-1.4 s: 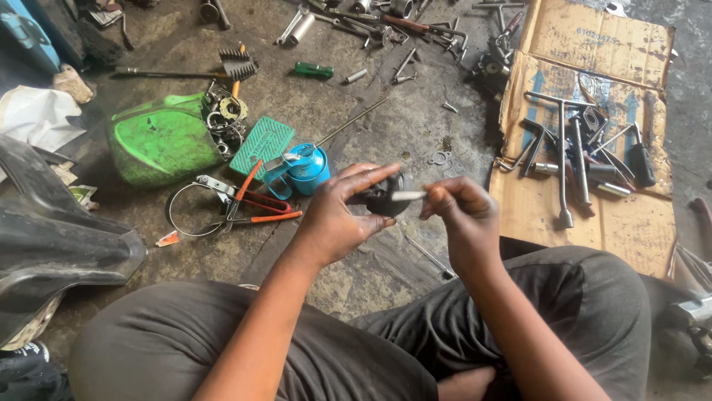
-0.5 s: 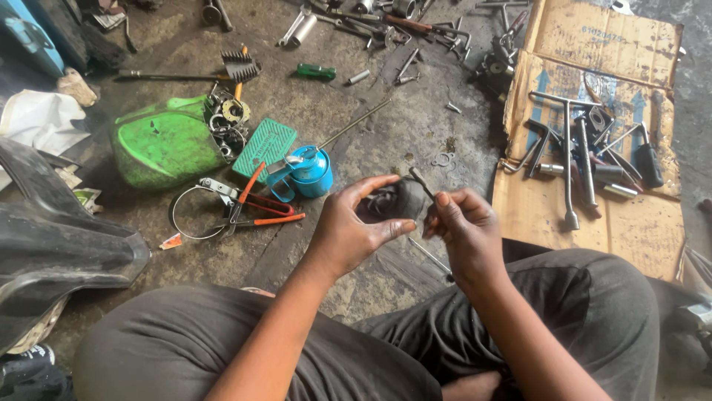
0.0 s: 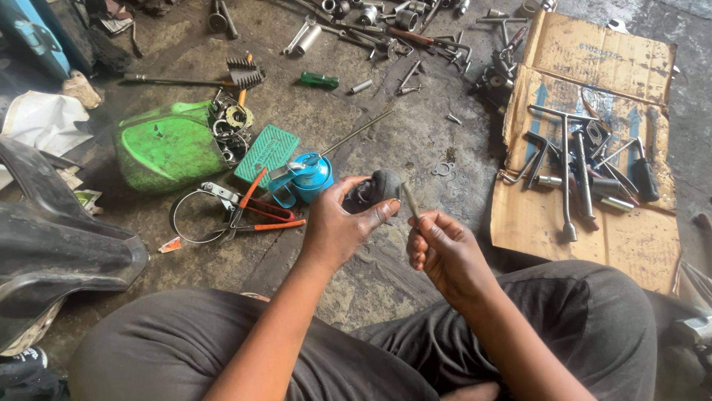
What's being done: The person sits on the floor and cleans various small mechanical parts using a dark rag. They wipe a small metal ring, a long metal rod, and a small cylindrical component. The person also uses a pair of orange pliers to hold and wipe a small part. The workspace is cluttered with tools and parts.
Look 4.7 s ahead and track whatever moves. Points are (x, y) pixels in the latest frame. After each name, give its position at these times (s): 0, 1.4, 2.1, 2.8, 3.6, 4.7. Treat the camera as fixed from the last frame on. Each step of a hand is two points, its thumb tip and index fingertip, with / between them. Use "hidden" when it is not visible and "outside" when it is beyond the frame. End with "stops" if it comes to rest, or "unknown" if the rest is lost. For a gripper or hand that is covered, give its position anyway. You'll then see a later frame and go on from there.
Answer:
black round mechanical part: (376, 190) (391, 201) (392, 200) (402, 210) (413, 211) (415, 219)
small flat metal file: (412, 203) (428, 199) (429, 201) (421, 191) (432, 189) hidden
left hand: (397, 209)/(380, 186) (403, 209)/(399, 194) (401, 209)/(397, 188) (417, 225)/(411, 200) (411, 209)/(420, 205) (431, 243)/(418, 204)
right hand: (428, 219)/(414, 224) (435, 213)/(444, 209) (442, 211)/(442, 218) (438, 212)/(438, 211) (447, 214)/(459, 222) (439, 225)/(439, 218)

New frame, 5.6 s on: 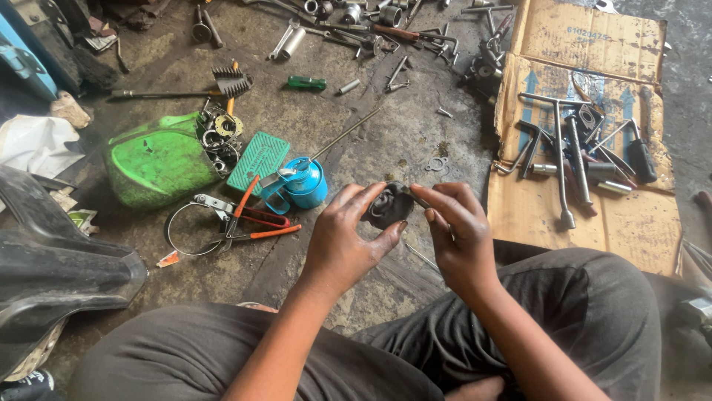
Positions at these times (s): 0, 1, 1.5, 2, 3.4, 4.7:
black round mechanical part: (389, 206) (399, 217) (367, 190) (381, 208) (373, 201) (381, 208)
small flat metal file: (409, 190) (427, 202) (417, 202) (436, 199) (408, 203) (555, 177)
left hand: (399, 227)/(384, 183) (409, 238)/(396, 191) (384, 201)/(370, 181) (399, 222)/(383, 193) (392, 217)/(376, 182) (392, 222)/(380, 197)
right hand: (424, 213)/(415, 188) (446, 197)/(436, 199) (423, 213)/(413, 204) (440, 208)/(455, 156) (419, 206)/(413, 207) (543, 187)/(554, 159)

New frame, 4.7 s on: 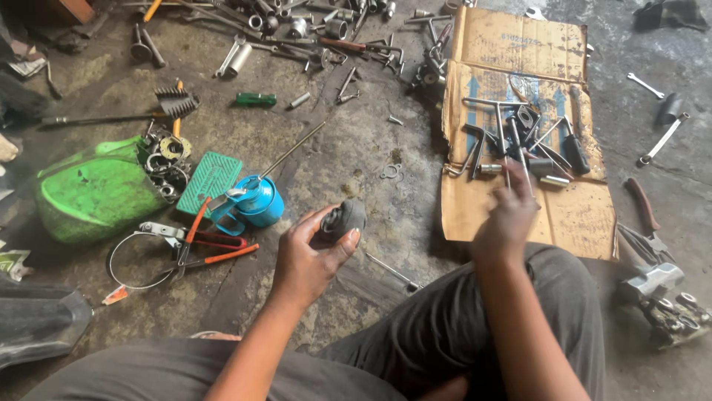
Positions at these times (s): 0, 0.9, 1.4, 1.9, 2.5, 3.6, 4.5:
black round mechanical part: (344, 221) (334, 224) (314, 269) (350, 372) (479, 313) (337, 241) (342, 219)
orange-handled pliers: (191, 252) (191, 252) (191, 252) (191, 252) (191, 252) (404, 203) (412, 190)
left hand: (355, 234)/(342, 208) (352, 232)/(338, 215) (344, 278)/(331, 273) outside/(358, 341) (509, 365)/(467, 278) (363, 254)/(333, 223) (363, 231)/(335, 208)
right hand: (499, 185)/(507, 157) (576, 309)/(589, 279) outside/(607, 388) (368, 397)/(361, 367) (292, 274)/(285, 258) (402, 221)/(406, 203) (394, 185)/(390, 186)

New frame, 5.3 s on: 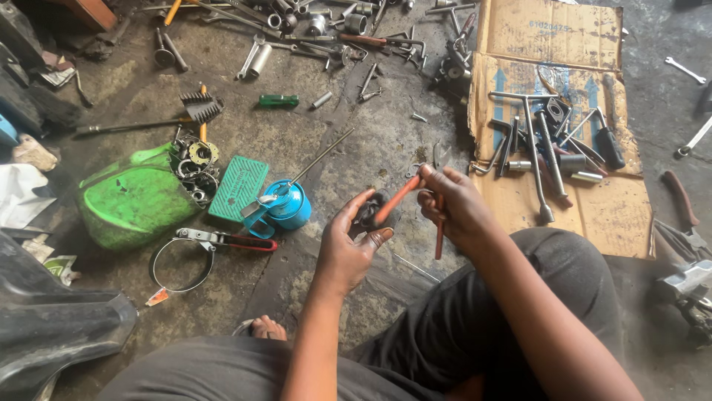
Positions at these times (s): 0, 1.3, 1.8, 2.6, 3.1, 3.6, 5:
black round mechanical part: (372, 214) (368, 207) (362, 209) (363, 208) (365, 206) (381, 214) (335, 202)
orange-handled pliers: (428, 189) (448, 183) (452, 187) (415, 234) (419, 236) (425, 234) (419, 227)
left hand: (393, 235)/(375, 192) (384, 228)/(369, 186) (382, 221)/(361, 193) (373, 221)/(368, 203) (383, 225)/(370, 199) (398, 235)/(388, 202) (340, 202)/(337, 197)
right hand: (428, 169)/(424, 179) (451, 160)/(443, 171) (461, 169)/(455, 172) (398, 229)/(417, 244) (407, 239)/(429, 260) (412, 228)/(428, 245) (424, 223)/(413, 223)

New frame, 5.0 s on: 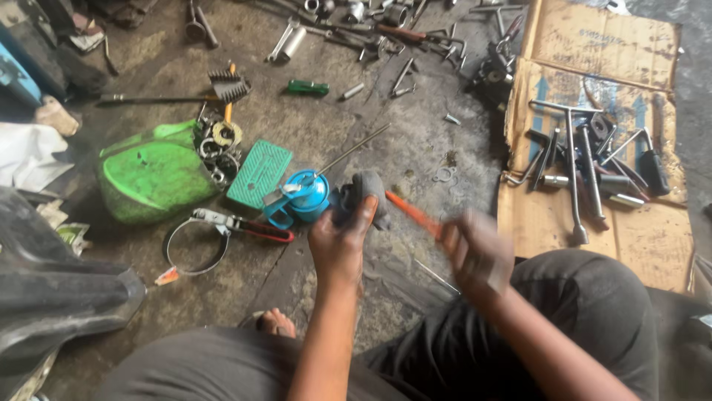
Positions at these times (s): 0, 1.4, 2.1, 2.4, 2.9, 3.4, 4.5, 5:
black round mechanical part: (364, 197) (427, 219) (419, 214) (417, 214) (422, 220) (409, 212) (417, 217) (428, 216)
orange-handled pliers: (443, 232) (469, 228) (459, 222) (469, 228) (486, 201) (483, 219) (476, 220) (471, 225)
left hand: (370, 198)/(365, 192) (437, 239)/(430, 213) (437, 235)/(428, 219) (433, 227)/(429, 212) (431, 238)/(425, 219) (422, 228)/(415, 207) (432, 236)/(412, 206) (422, 231)/(420, 198)
right hand: (452, 228)/(440, 228) (481, 199)/(474, 230) (466, 195)/(460, 210) (482, 202)/(482, 220) (506, 181)/(498, 199) (502, 196)/(502, 209) (473, 203)/(468, 212) (469, 209)/(468, 219)

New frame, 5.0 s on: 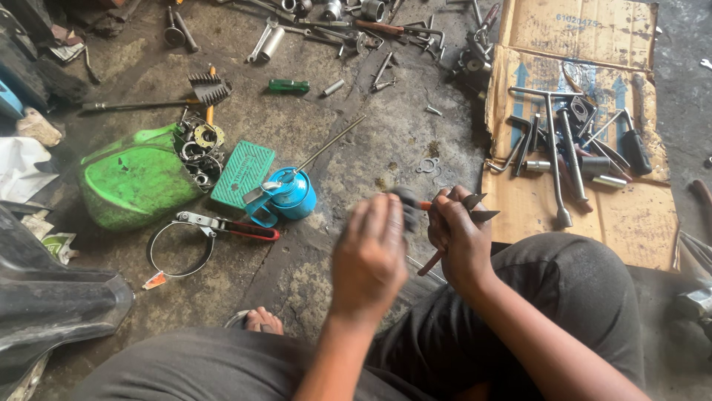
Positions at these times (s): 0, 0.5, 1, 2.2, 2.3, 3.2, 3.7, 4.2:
black round mechanical part: (402, 208) (356, 189) (386, 211) (351, 201) (375, 201) (383, 209) (386, 214) (459, 175)
orange-handled pliers: (447, 216) (456, 208) (454, 200) (434, 209) (431, 215) (396, 189) (364, 196) (337, 196)
left hand: (397, 225)/(393, 191) (367, 211)/(340, 173) (399, 227)/(389, 209) (362, 204)/(351, 190) (382, 212)/(376, 198) (393, 219)/(383, 201) (404, 218)/(384, 212) (333, 207)/(342, 198)
right hand: (445, 201)/(444, 210) (468, 189)/(475, 203) (467, 178)/(473, 202) (434, 188)/(444, 200) (424, 202)/(432, 209) (410, 212)/(387, 196) (412, 211)/(390, 204) (478, 161)/(461, 157)

